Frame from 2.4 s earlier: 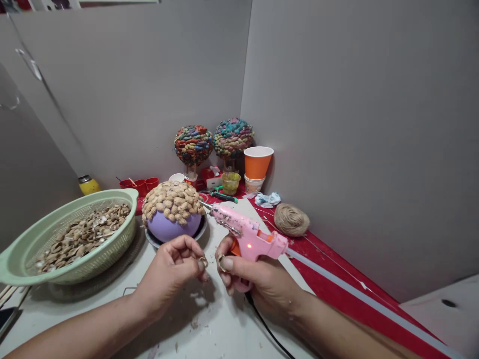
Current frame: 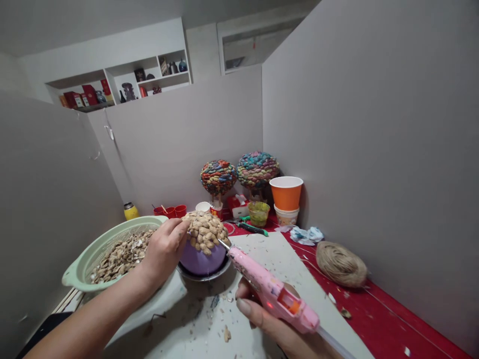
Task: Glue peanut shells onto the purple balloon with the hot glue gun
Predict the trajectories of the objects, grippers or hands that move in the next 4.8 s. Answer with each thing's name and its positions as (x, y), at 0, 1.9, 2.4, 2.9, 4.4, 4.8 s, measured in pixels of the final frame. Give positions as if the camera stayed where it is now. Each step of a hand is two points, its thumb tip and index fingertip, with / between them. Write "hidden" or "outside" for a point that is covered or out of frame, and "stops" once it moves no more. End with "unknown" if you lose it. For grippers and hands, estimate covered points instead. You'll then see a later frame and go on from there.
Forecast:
pink hot glue gun: (271, 288) hidden hidden hidden (263, 288) (252, 292)
peanut shell half: hidden (191, 237) (193, 237) (210, 279) (233, 304) (232, 302)
left hand: (184, 232)/(191, 225) (186, 238)/(189, 237) (190, 240)/(190, 239) (207, 279)/(201, 269) (233, 308)/(229, 306) (237, 310)/(230, 307)

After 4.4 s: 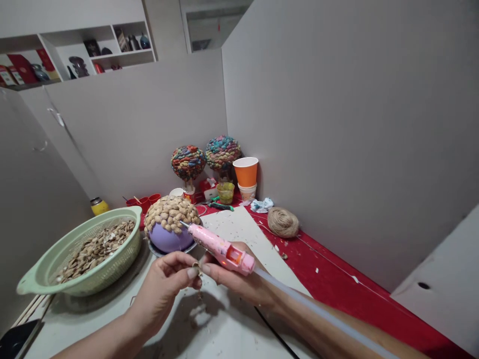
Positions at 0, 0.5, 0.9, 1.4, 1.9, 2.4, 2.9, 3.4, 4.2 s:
left hand: (198, 270)/(195, 270) (202, 272)/(197, 271) (200, 270)/(195, 273) (199, 269)/(196, 271) (200, 270)/(196, 271) (198, 264)/(196, 263) (199, 266)/(201, 260) (197, 271)/(195, 263) (200, 269)/(195, 269)
right hand: (204, 266)/(207, 273) (204, 268)/(214, 273) (204, 269)/(210, 277) (205, 267)/(213, 275) (206, 269)/(217, 275) (200, 266)/(211, 272) (201, 265)/(212, 274) (204, 261)/(210, 268) (205, 268)/(212, 274)

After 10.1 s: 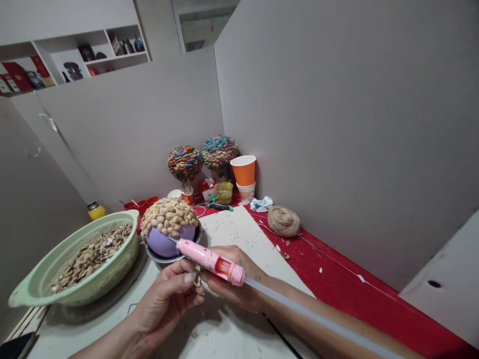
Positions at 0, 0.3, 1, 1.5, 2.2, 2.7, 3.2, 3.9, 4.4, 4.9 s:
left hand: (196, 277)/(195, 275) (196, 280)/(191, 277) (195, 279)/(188, 276) (196, 277)/(189, 275) (196, 281)/(193, 281) (194, 277)/(192, 277) (194, 277)/(192, 276) (193, 276)/(186, 275) (195, 277)/(193, 276) (195, 286)/(188, 283)
right hand: (206, 275)/(216, 280) (207, 273)/(219, 276) (196, 274)/(207, 283) (201, 272)/(215, 279) (200, 273)/(214, 280) (205, 278)/(219, 282) (205, 275)/(217, 282) (203, 270)/(219, 279) (203, 271)/(216, 279) (202, 272)/(218, 284)

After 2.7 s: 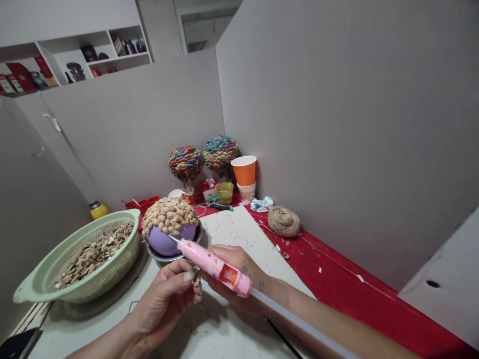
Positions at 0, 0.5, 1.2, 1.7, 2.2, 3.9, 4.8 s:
pink hot glue gun: (213, 266) (215, 265) (216, 260) (216, 259) (213, 268) (208, 315) (206, 326)
peanut shell half: (196, 276) (197, 275) (198, 274) (197, 272) (197, 279) (153, 293) (157, 298)
left hand: (195, 275)/(193, 274) (195, 275)/(193, 273) (194, 273)/(187, 273) (196, 274)/(194, 274) (196, 283)/(189, 280) (150, 294)/(151, 292) (154, 303)/(156, 295)
right hand: (206, 276)/(219, 279) (206, 273)/(217, 279) (204, 268)/(219, 276) (204, 269)/(217, 277) (203, 270)/(219, 281) (199, 327)/(207, 325) (202, 322)/(214, 335)

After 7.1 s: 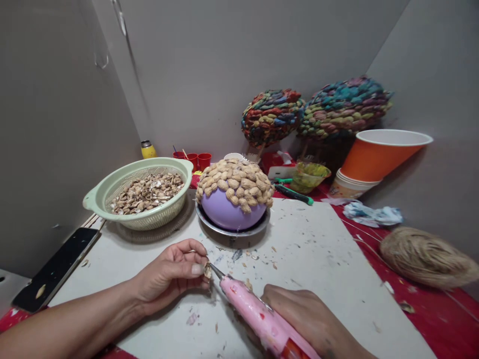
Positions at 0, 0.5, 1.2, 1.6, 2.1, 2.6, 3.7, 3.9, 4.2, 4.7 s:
pink hot glue gun: (263, 319) (263, 319) (261, 323) (261, 324) (261, 322) (259, 325) (259, 326) (260, 325) (261, 324) (275, 311)
peanut shell half: (207, 269) (206, 267) (205, 265) (205, 264) (207, 270) (207, 271) (205, 264) (205, 263) (205, 264) (199, 263)
left hand: (204, 272)/(204, 256) (203, 269)/(203, 254) (202, 268)/(202, 253) (202, 266)/(201, 251) (205, 273)/(205, 256) (206, 275)/(206, 258) (203, 267)/(203, 251) (202, 265)/(202, 250) (202, 265)/(202, 251) (197, 265)/(197, 248)
right hand: (265, 318)/(280, 335) (270, 320)/(283, 338) (263, 323)/(275, 340) (262, 322)/(277, 345) (264, 320)/(275, 337) (261, 320)/(270, 339) (259, 328)/(274, 340) (263, 323)/(273, 337) (267, 329)/(270, 337) (276, 312)/(303, 333)

